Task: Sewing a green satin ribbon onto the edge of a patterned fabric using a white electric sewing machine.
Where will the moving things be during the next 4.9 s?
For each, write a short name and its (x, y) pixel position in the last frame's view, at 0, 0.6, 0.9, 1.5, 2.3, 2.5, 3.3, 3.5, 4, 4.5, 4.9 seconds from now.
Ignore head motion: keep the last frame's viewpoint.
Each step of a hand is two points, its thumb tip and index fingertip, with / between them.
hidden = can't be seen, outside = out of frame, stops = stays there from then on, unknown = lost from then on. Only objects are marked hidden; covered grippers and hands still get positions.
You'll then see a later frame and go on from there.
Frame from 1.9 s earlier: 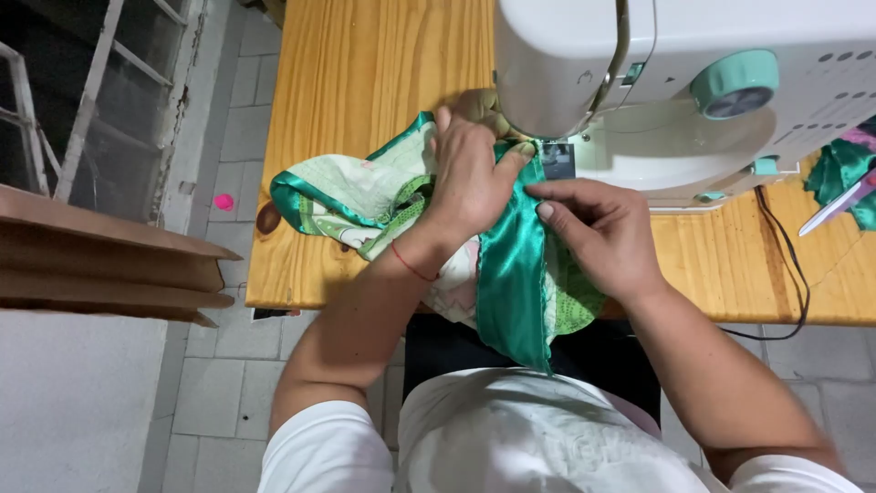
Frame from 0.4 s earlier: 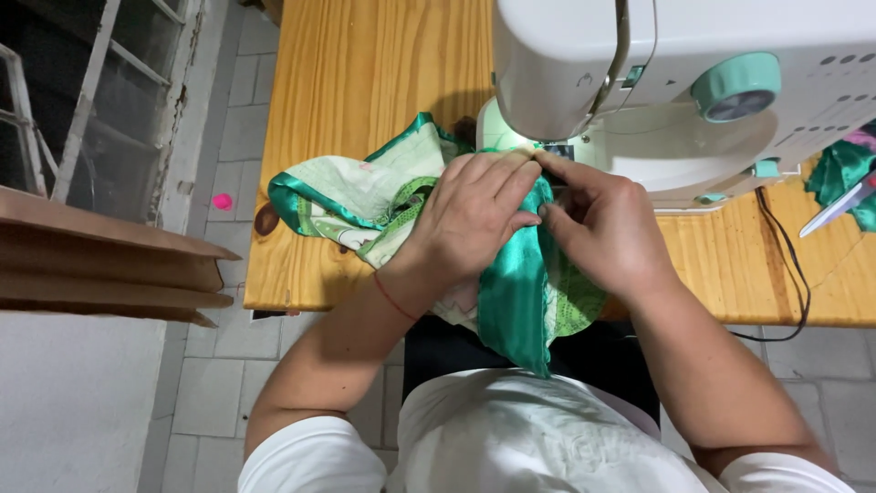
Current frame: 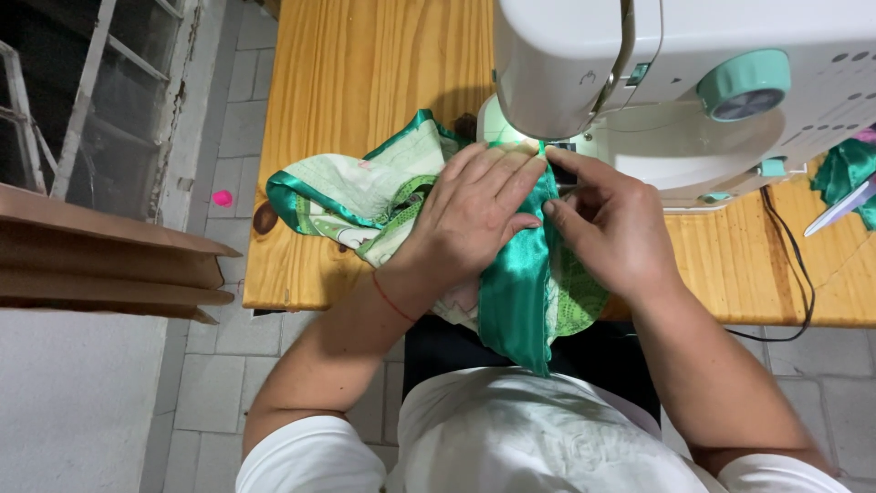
left hand: (546, 231)/(544, 156) (541, 172)/(504, 161) (531, 163)/(501, 160) (531, 164)/(521, 156) (530, 156)/(520, 152) (529, 157)/(518, 152) (524, 153)/(499, 149) (541, 183)/(543, 168) (525, 180)/(538, 179) (540, 185)/(535, 180) (541, 179)/(535, 182)
right hand: (556, 207)/(551, 152) (549, 212)/(556, 175) (549, 216)/(558, 173) (549, 214)/(557, 159) (544, 212)/(555, 160) (544, 213)/(553, 160) (553, 214)/(547, 156) (551, 212)/(549, 152) stops

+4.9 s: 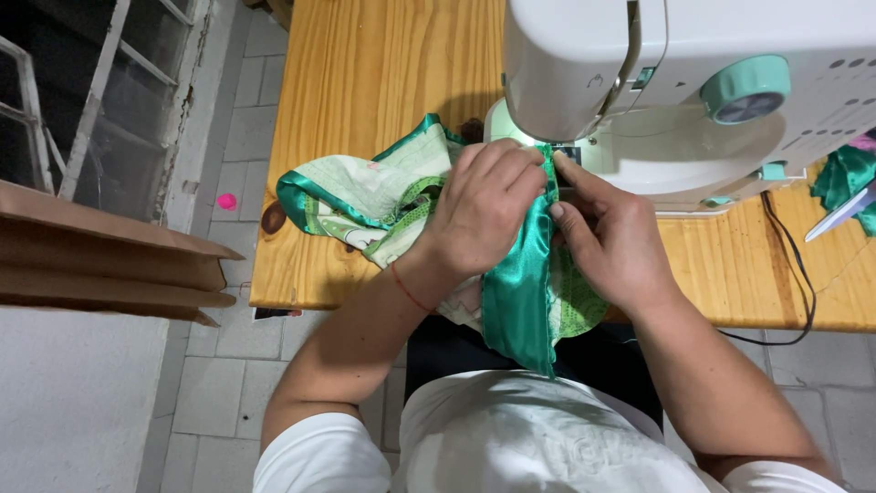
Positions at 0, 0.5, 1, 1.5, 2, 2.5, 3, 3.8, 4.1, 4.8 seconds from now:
left hand: (547, 181)/(540, 184) (545, 184)/(540, 188) (539, 187)/(540, 190) (543, 194)/(555, 174) (543, 209)/(561, 172) (544, 209)/(561, 170) (544, 211)/(560, 168) (543, 216)/(560, 168) (542, 208)/(561, 158) (530, 194)/(554, 158)
right hand: (561, 204)/(558, 155) (565, 204)/(560, 157) (563, 205)/(558, 157) (556, 219)/(571, 163) (555, 230)/(574, 207) (603, 173)/(568, 171) (603, 165)/(566, 169) (600, 179)/(559, 169) (598, 174)/(564, 164) (633, 124)/(644, 98)

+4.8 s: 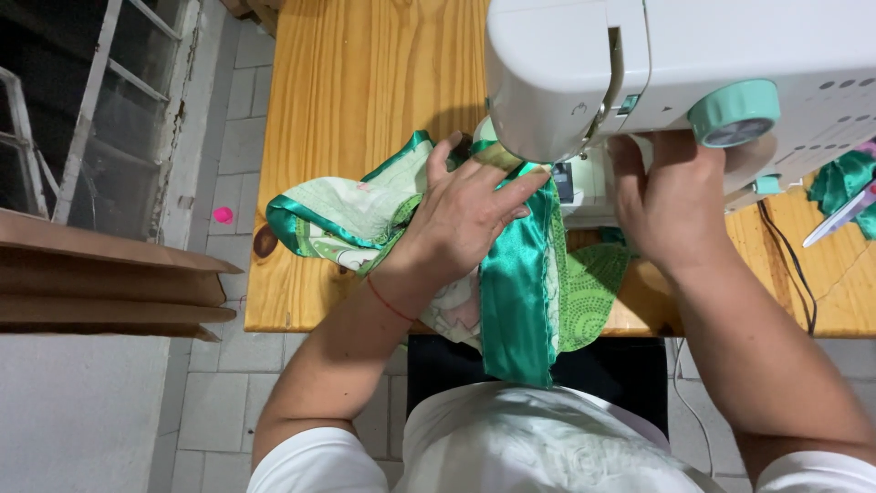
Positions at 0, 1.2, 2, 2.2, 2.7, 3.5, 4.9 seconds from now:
left hand: (521, 209)/(543, 173) (542, 205)/(541, 213) (531, 208)/(552, 207) (531, 214)/(550, 219) (538, 231)/(550, 173) (533, 233)/(549, 173) (515, 228)/(534, 179)
right hand: (622, 136)/(631, 110) (551, 235)/(555, 232) (552, 238)/(549, 240) (546, 237)/(548, 243) (546, 233)/(553, 243) (545, 225)/(554, 239) (548, 228)/(553, 228)

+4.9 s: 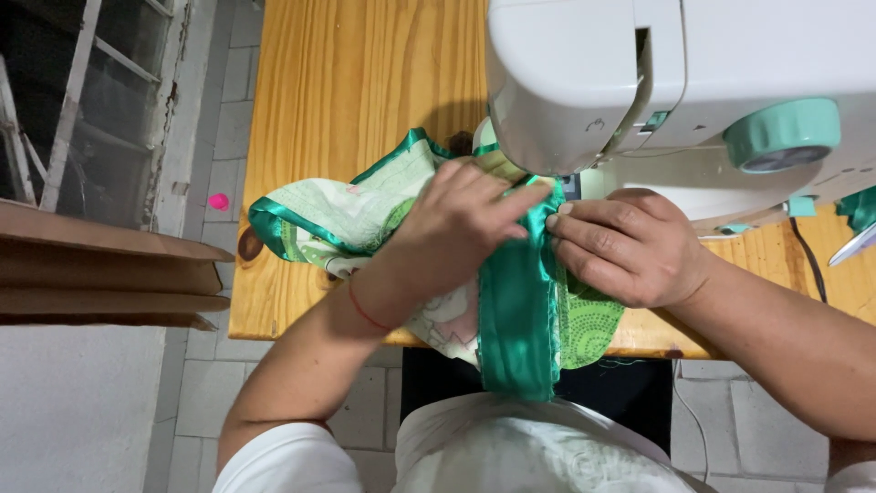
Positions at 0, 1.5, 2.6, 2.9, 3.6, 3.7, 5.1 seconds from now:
green and white patterned fabric: (381, 229) (386, 219) (383, 241) (391, 237) (386, 224) (387, 222) (425, 258)
left hand: (520, 238)/(543, 189) (495, 233)/(569, 174) (549, 269)/(546, 189) (542, 263)/(551, 178) (521, 256)/(564, 178) (520, 254)/(568, 179) (516, 115)/(508, 114)
right hand: (557, 246)/(563, 245) (558, 238)/(564, 237) (560, 258)/(559, 249) (575, 259)/(568, 249) (579, 250)/(567, 246) (578, 247)/(566, 245) (572, 248)/(568, 238)

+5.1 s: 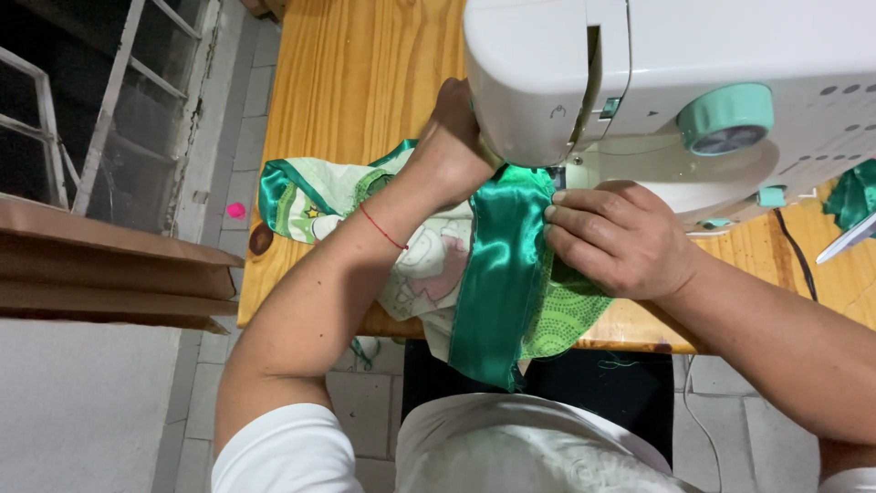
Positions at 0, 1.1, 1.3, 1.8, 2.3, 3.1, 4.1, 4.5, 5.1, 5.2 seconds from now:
green satin ribbon: (504, 260) (507, 261) (508, 260) (505, 258) (513, 250) (507, 291) (510, 242) (511, 246) (511, 238) (520, 276)
green and white patterned fabric: (418, 253) (417, 250) (424, 253) (428, 254) (399, 235) (403, 256) (411, 254) (410, 257) (399, 248) (384, 239)
left hand: (505, 122)/(498, 121) (508, 133)/(509, 131) (509, 131)/(509, 128) (509, 123)/(513, 114) (498, 246)/(497, 250) (520, 360)/(516, 302) (525, 298)/(522, 294) (535, 310)/(527, 311) (546, 323)/(549, 280) (523, 287)/(541, 212)
right hand: (551, 241)/(550, 234) (570, 222)/(554, 217) (560, 233)/(553, 218) (552, 234)/(550, 221) (578, 251)/(569, 248) (528, 338)/(526, 314) (546, 265)/(535, 267) (546, 262)/(538, 267) (521, 273)/(524, 277) (536, 268)/(543, 272)

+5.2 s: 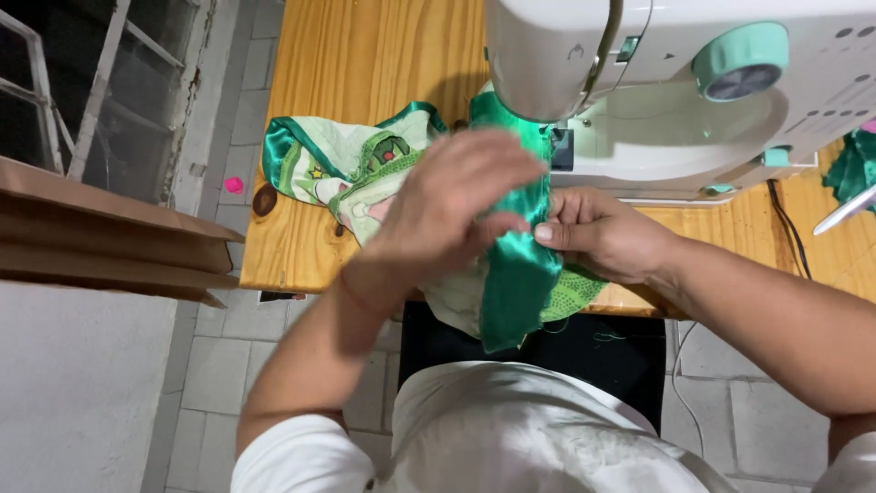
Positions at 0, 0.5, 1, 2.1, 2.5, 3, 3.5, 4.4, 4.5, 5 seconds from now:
green satin ribbon: (520, 240) (522, 223) (520, 216) (524, 215) (522, 215) (519, 225) (519, 219) (523, 212) stops
green and white patterned fabric: (387, 199) (394, 189) (393, 189) (408, 209) (405, 217) (389, 189) stops
left hand: (525, 239)/(545, 168) (512, 221)/(550, 148) (505, 219)/(550, 145) (494, 216)/(556, 138) (491, 219)/(547, 136) (517, 236)/(550, 149) (512, 231)/(547, 148) (513, 221)/(549, 140) (501, 220)/(551, 138) (504, 214)/(553, 137)
right hand: (537, 232)/(543, 236) (512, 213)/(526, 242) (524, 233)/(506, 256) (533, 232)/(534, 259) (536, 236)/(518, 248) (510, 299)/(502, 324) (521, 298)/(507, 320) (532, 295)/(511, 306) stops

